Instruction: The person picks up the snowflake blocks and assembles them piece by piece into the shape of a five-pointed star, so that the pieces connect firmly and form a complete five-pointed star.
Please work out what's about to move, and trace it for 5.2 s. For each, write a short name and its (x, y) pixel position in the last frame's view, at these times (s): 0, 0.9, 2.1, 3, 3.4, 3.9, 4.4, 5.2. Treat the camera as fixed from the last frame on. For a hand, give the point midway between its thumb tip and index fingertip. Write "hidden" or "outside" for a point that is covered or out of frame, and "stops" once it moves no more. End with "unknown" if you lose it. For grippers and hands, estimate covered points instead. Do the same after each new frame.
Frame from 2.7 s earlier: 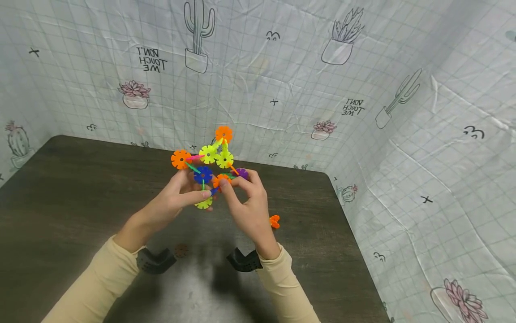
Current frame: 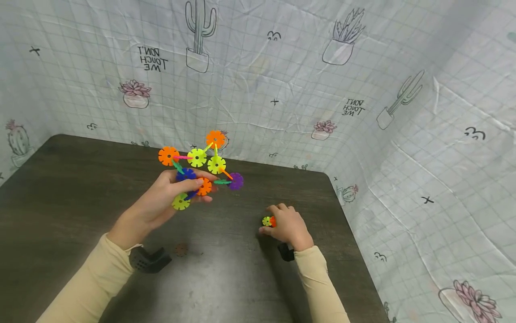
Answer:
small orange and yellow snowflake block piece: (269, 222) (249, 205) (232, 185) (229, 188) (230, 188) (228, 191) (226, 191) (223, 198)
left hand: (220, 181) (217, 172) (221, 164) (219, 173) (220, 175) (221, 175) (216, 176) (210, 183)
right hand: (272, 218) (257, 207) (243, 189) (239, 191) (241, 190) (236, 191) (235, 192) (231, 199)

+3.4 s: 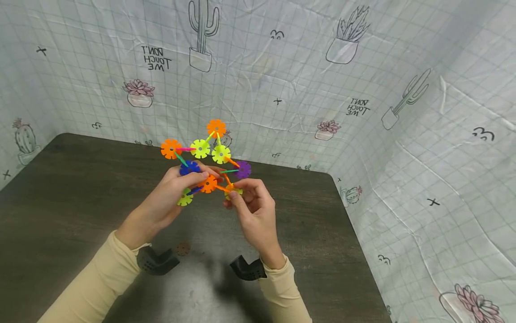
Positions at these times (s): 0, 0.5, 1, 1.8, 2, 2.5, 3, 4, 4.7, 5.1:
small orange and yellow snowflake block piece: (231, 188) (230, 190) (227, 191) (224, 197) (225, 197) (224, 194) (221, 197) (221, 201) (221, 193) (209, 190)
left hand: (221, 174) (222, 174) (217, 175) (211, 182) (212, 182) (215, 179) (214, 179) (215, 187) (216, 176) (214, 170)
right hand: (242, 189) (237, 190) (236, 192) (232, 198) (231, 197) (231, 194) (237, 192) (246, 179) (251, 177) (242, 180)

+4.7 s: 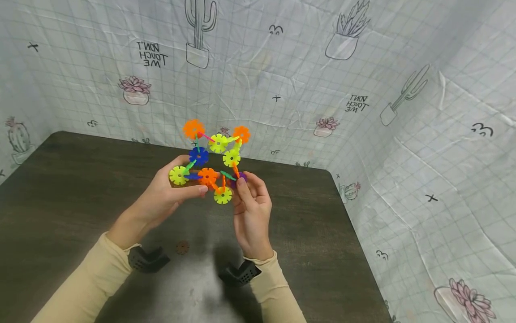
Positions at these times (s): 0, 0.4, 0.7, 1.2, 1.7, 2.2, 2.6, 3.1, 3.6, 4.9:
multicolored snowflake block star assembly: (213, 161) (209, 156) (204, 158) (199, 163) (195, 159) (190, 158) (191, 156) (194, 157) (200, 156) (211, 151)
small orange and yellow snowflake block piece: (222, 192) (209, 189) (199, 191) (193, 193) (189, 192) (184, 190) (183, 189) (186, 190) (191, 189) (200, 184)
brown snowflake block: (182, 247) (182, 247) (182, 247) (182, 247) (182, 247) (188, 245) (230, 179) (218, 182) (225, 182) (224, 176)
left hand: (216, 175) (214, 168) (209, 169) (205, 171) (197, 169) (193, 169) (196, 168) (200, 166) (206, 163) (213, 167)
right hand: (252, 176) (242, 179) (239, 182) (241, 186) (192, 242) (202, 243) (238, 183) (225, 185) (230, 182) (235, 180)

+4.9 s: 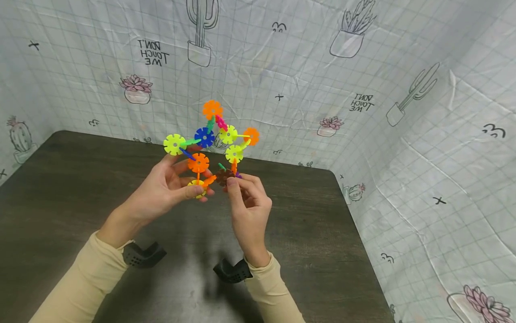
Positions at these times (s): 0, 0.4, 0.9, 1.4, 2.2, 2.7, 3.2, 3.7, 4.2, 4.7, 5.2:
small orange and yellow snowflake block piece: (200, 185) (200, 186) (201, 187) (200, 189) (198, 188) (187, 182) (186, 191) (183, 192) (186, 192) (187, 196) (187, 197)
brown snowflake block: (224, 178) (224, 178) (223, 179) (221, 182) (220, 181) (212, 177) (208, 177) (204, 177) (206, 176) (208, 180) (208, 181)

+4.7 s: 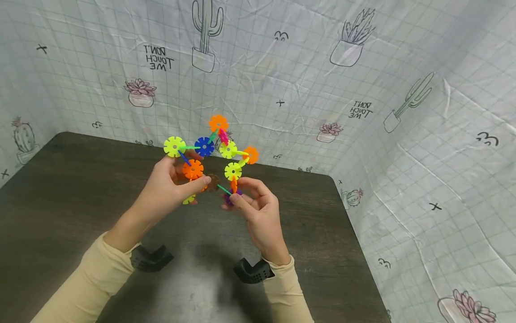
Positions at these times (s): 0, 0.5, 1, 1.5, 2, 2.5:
multicolored snowflake block star assembly: (212, 162) (210, 162) (210, 164) (209, 167) (213, 168) (217, 180)
brown snowflake block: (212, 183) (212, 184) (212, 188) (210, 192) (213, 191) (215, 195)
left hand: (215, 169) (214, 171) (217, 176) (217, 179) (221, 179) (198, 164)
right hand: (243, 189) (243, 186) (242, 189) (240, 192) (263, 169) (261, 176)

